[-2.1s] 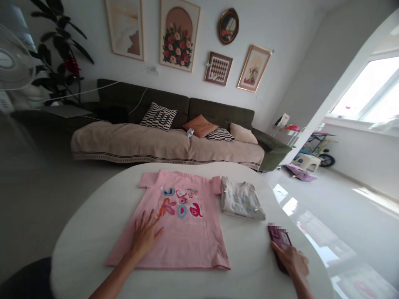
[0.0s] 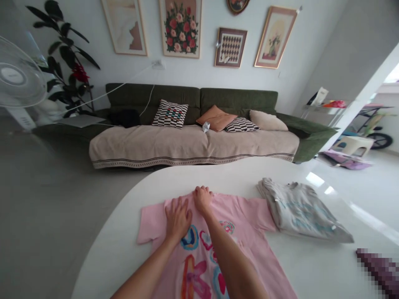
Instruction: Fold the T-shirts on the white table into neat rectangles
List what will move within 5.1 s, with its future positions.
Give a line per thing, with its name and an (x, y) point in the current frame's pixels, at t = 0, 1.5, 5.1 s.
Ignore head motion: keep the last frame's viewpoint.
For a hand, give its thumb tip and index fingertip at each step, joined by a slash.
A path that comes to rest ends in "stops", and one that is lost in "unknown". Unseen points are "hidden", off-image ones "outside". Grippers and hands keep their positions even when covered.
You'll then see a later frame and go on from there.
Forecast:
pink printed T-shirt: (209, 245) outside (223, 266)
left hand: (189, 211)/(188, 200) outside/(186, 283) (210, 229)/(212, 216)
right hand: (196, 192)/(196, 193) (232, 268)/(241, 242) (259, 202)/(262, 200)

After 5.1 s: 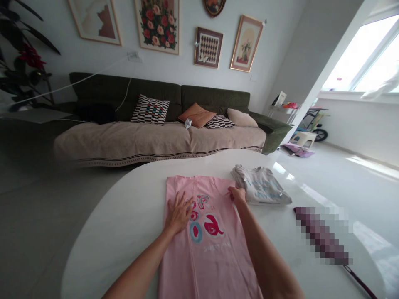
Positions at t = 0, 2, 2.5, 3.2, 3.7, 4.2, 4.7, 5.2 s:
pink printed T-shirt: (204, 237) (191, 239) (189, 234) (189, 234) (195, 262) (199, 245) (197, 240) (202, 193)
left hand: (193, 208)/(194, 198) (186, 190)/(186, 179) (208, 195)/(203, 183) (207, 287)/(199, 252) outside unknown

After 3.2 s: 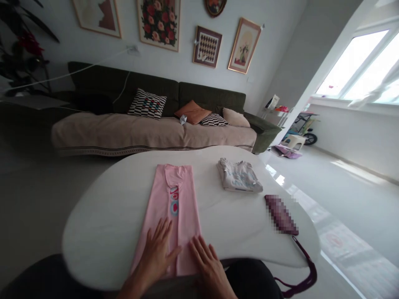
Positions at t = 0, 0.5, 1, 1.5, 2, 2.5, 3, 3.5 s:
pink printed T-shirt: (172, 216) (175, 234) (179, 221) (179, 219) (184, 177) (181, 210) (187, 213) (200, 226)
left hand: (179, 245)/(176, 222) outside/(162, 289) unknown
right hand: (202, 272)/(191, 242) (206, 296)/(189, 283) (197, 197)/(197, 199) (199, 194)/(199, 192) (207, 177)/(207, 175) (205, 235)/(194, 223) (213, 225)/(208, 226) (215, 220)/(219, 207)

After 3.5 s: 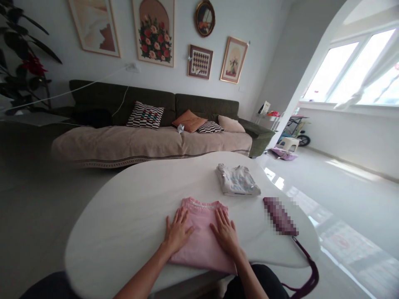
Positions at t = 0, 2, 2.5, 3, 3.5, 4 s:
pink printed T-shirt: (201, 233) (237, 178) (209, 189) (164, 207) (85, 238) (85, 238)
stack of folded pale shirts: (238, 180) (233, 193) (210, 196) (173, 200) (105, 209) (105, 209)
white number 7 jersey: hidden hidden hidden hidden (140, 186) (122, 189)
right hand: (216, 226)/(219, 213) (249, 185)/(253, 189) unknown

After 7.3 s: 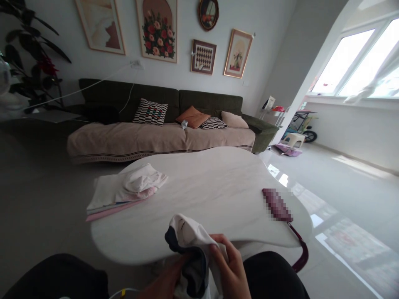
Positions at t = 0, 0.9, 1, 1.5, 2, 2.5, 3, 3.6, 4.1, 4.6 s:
white number 7 jersey: (193, 253) (191, 210) (191, 209) (202, 207) (203, 204) (221, 221) (209, 158) (207, 201) stops
left hand: outside/(197, 253) (185, 216)/(181, 204) (185, 218)/(181, 205) (174, 212)/(174, 201) (165, 220)/(162, 216) (154, 172)/(155, 169) (165, 155)/(166, 153) (170, 225)/(172, 224) (193, 209)/(194, 197) (194, 209)/(194, 196)
right hand: (211, 247)/(205, 244) (204, 218)/(205, 205) (205, 221)/(206, 208) (239, 232)/(243, 224) (253, 222)/(255, 218) (293, 175)/(291, 171) (272, 164)/(272, 161) (252, 221)/(251, 221) (221, 192)/(221, 187) (221, 180)/(226, 174)

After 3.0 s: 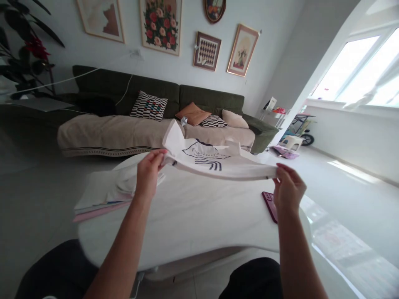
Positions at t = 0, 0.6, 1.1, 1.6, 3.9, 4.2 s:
white number 7 jersey: (212, 159) (205, 204) (204, 203) (204, 203) (210, 201) (210, 202)
left hand: (163, 155)/(164, 152) (165, 230)/(168, 228) (190, 212)/(192, 199) (191, 211)/(191, 198) (204, 231)/(207, 222) (209, 238)/(210, 226)
right hand: (279, 170)/(279, 166) (251, 226)/(249, 225) (220, 194)/(219, 188) (221, 181)/(225, 175) (200, 167)/(200, 167) unknown

